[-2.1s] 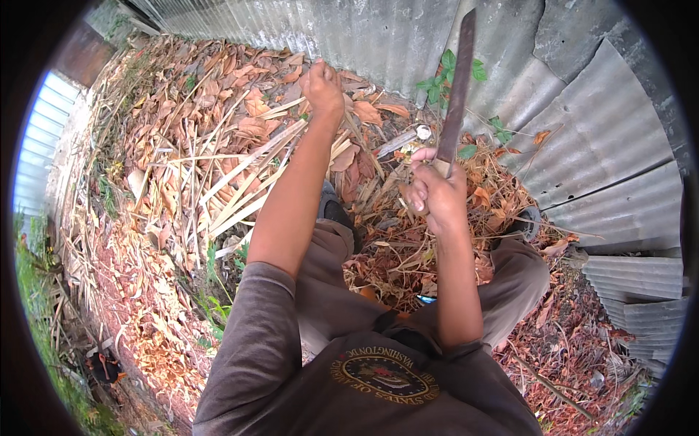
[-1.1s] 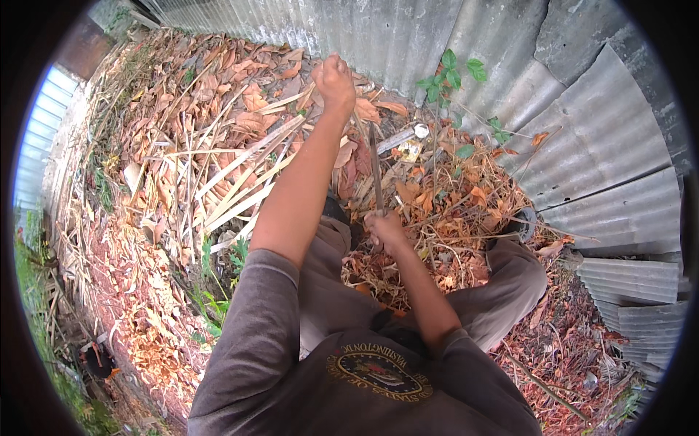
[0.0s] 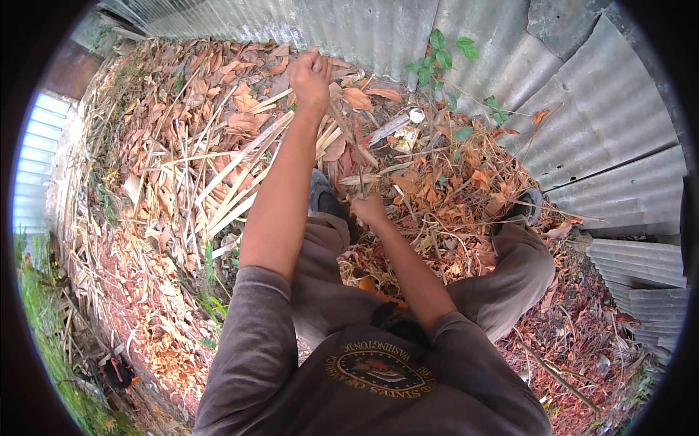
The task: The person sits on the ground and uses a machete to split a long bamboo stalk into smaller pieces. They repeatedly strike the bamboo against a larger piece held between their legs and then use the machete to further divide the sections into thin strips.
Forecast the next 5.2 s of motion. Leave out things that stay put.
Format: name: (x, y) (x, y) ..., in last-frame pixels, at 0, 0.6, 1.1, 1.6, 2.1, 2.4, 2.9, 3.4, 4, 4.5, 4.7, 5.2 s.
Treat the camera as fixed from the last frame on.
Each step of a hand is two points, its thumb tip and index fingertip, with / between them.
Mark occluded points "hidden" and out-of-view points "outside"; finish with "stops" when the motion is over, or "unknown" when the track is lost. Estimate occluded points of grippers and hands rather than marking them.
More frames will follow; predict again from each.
machete: (359, 174) (376, 192) (418, 111) (444, 77) (416, 63) (380, 163) (363, 149) (383, 187) (396, 189) (372, 183) (385, 102) (382, 139)
left hand: (298, 53)/(302, 73) (297, 58)/(300, 77) (298, 60)/(297, 81) (292, 63)/(294, 85) (290, 65)/(291, 87) (287, 68)/(289, 90) (290, 78)/(289, 99) (298, 81)/(296, 103) (303, 60)/(315, 60) (310, 53)/(320, 55) (306, 57)/(311, 60) (293, 52)/(298, 63)
right hand: (360, 188)/(360, 187) (369, 217)/(370, 217) (365, 168)/(367, 168) (372, 149)/(375, 150) (367, 143)/(368, 138) (384, 204)/(386, 203) (374, 183)/(376, 182) (388, 218)/(389, 218) (384, 211)/(392, 206) (357, 203)/(360, 204) (366, 169)/(368, 163) (368, 187)/(370, 185)

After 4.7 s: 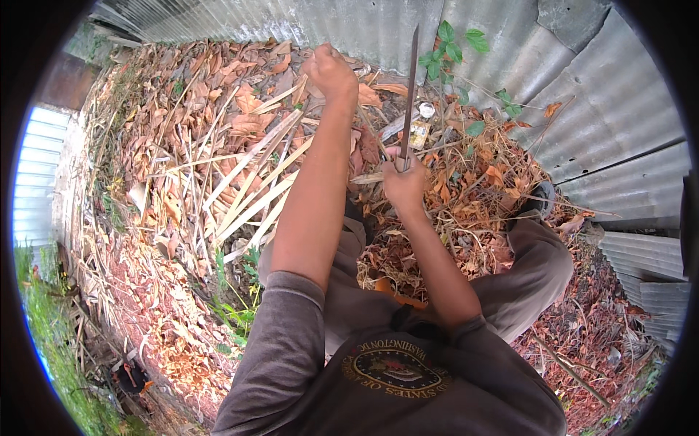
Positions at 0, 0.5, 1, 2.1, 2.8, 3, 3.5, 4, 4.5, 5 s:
machete: (411, 96) (406, 134) (411, 211) hidden (512, 375) stops
split bamboo strip: (368, 128) (371, 118) (361, 117) (462, 174) (458, 199) (459, 202) (470, 206) (475, 204) (506, 252) (561, 294)
blue utility knife: (444, 286) (444, 286) (444, 286) (444, 286) (444, 286) (444, 286) (444, 286) (487, 319) (534, 355) (592, 427)
left hand: (329, 46)/(334, 50) (316, 40)/(321, 52) (303, 49)/(306, 58) (165, 362)/(193, 321) (260, 158)/(263, 209) (265, 173)/(267, 213) (263, 173)/(270, 213) (231, 185)/(252, 219) (170, 210)/(231, 223) (222, 72)/(322, 131)
right hand: (390, 166)/(392, 159) (390, 184)/(392, 182) (405, 239)/(408, 234) (468, 371)/(473, 374) (480, 311)/(490, 311) (479, 309)/(488, 310) (469, 309)/(478, 309) (463, 303)/(471, 302) (528, 336)/(530, 336) (596, 343)/(609, 337)

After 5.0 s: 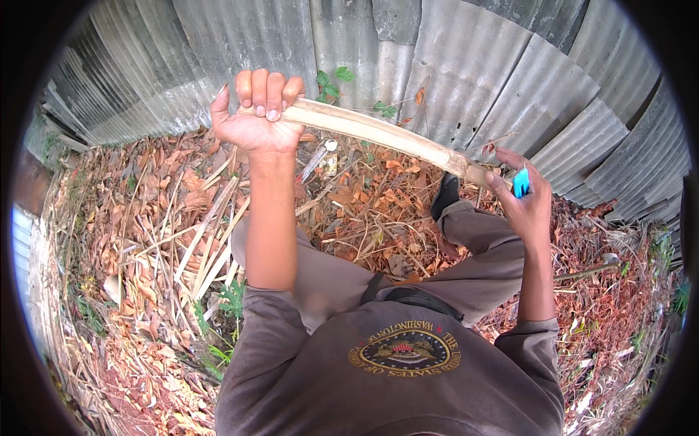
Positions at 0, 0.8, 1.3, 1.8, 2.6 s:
split bamboo strip: (382, 133) (411, 46) (396, 93) (415, 111) (379, 149)
blue utility knife: (521, 183) (429, 67) (440, 92) (446, 99) (427, 97)
left hand: (216, 90)/(240, 104) (410, 106)/(408, 103) (396, 121)/(397, 129) (412, 129)/(414, 135) (393, 135)/(402, 135)
right hand: (490, 173)/(503, 165) (405, 48)/(405, 54) (415, 95)/(418, 96) (426, 89)/(423, 96) (425, 116)/(428, 115)

